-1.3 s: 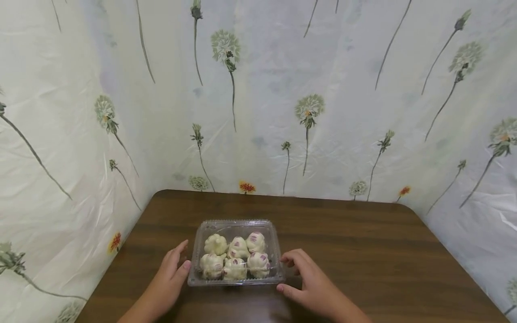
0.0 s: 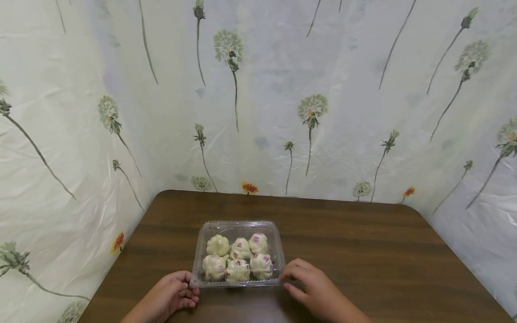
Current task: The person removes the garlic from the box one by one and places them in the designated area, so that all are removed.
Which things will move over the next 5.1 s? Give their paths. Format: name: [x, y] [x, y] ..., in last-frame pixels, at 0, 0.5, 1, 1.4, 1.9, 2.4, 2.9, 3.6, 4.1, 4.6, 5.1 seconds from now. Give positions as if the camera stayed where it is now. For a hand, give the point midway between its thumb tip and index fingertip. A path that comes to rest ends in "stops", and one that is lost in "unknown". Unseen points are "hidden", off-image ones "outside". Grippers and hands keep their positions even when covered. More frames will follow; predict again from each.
left hand: [207, 279] [209, 278] [209, 280] [207, 284] [207, 280] [206, 284] [207, 269] [209, 256] stops
right hand: [290, 280] [291, 276] [290, 275] [291, 275] [290, 275] [294, 269] [295, 263] [297, 247] [295, 230] [295, 220] [293, 212]

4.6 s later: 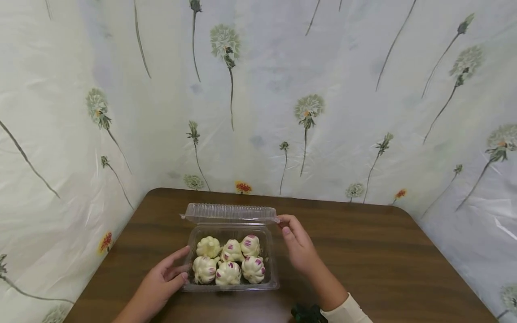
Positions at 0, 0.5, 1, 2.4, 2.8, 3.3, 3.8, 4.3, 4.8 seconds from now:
right hand: [290, 221] [288, 213] [285, 207] [284, 213] [283, 217] [282, 219] [282, 223] [282, 227] [276, 233]

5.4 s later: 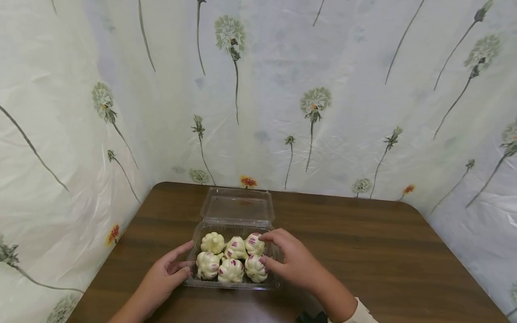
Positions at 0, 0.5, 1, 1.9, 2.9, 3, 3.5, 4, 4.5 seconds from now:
right hand: [269, 245] [263, 254] [263, 262] stops

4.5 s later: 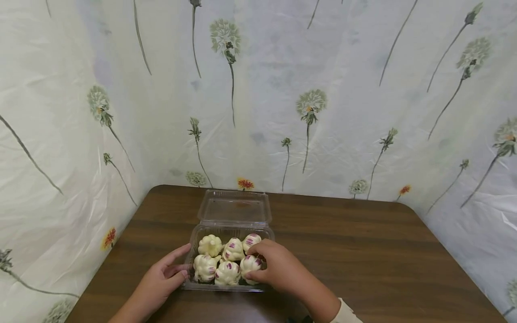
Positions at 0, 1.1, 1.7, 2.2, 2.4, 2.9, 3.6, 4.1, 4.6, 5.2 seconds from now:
purple-streaked garlic bulb: [251, 268] [251, 265] [252, 262] [253, 255] [255, 255] [258, 255] [272, 250] [281, 247] [291, 246] [301, 247]
right hand: [257, 263] [257, 259] [259, 254] [259, 247] [261, 245] [266, 248] [281, 243] [290, 241] [299, 240] [308, 241]

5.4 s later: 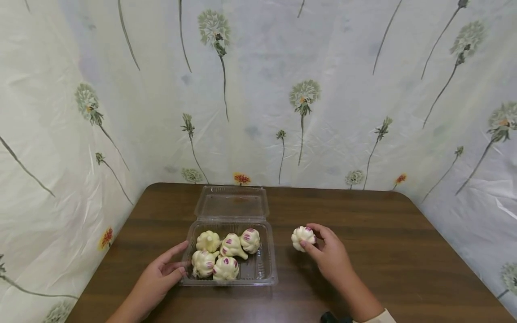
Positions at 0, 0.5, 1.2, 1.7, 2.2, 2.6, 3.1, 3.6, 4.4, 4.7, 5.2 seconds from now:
purple-streaked garlic bulb: [303, 239] [316, 238] [326, 238] [337, 238] [347, 238] [355, 238] stops
right hand: [311, 232] [324, 230] [334, 229] [344, 228] [355, 230] [363, 231] [363, 230] [350, 222] [297, 228] [286, 228] [270, 228]

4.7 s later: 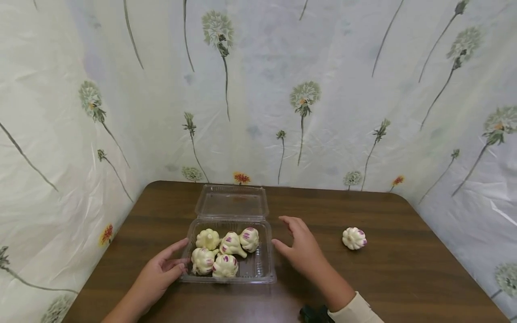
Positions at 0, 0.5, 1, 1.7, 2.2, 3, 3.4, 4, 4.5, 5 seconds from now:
right hand: [285, 227] [269, 226] [260, 230] [254, 233] [256, 235] [257, 236] [257, 235] [257, 237] stops

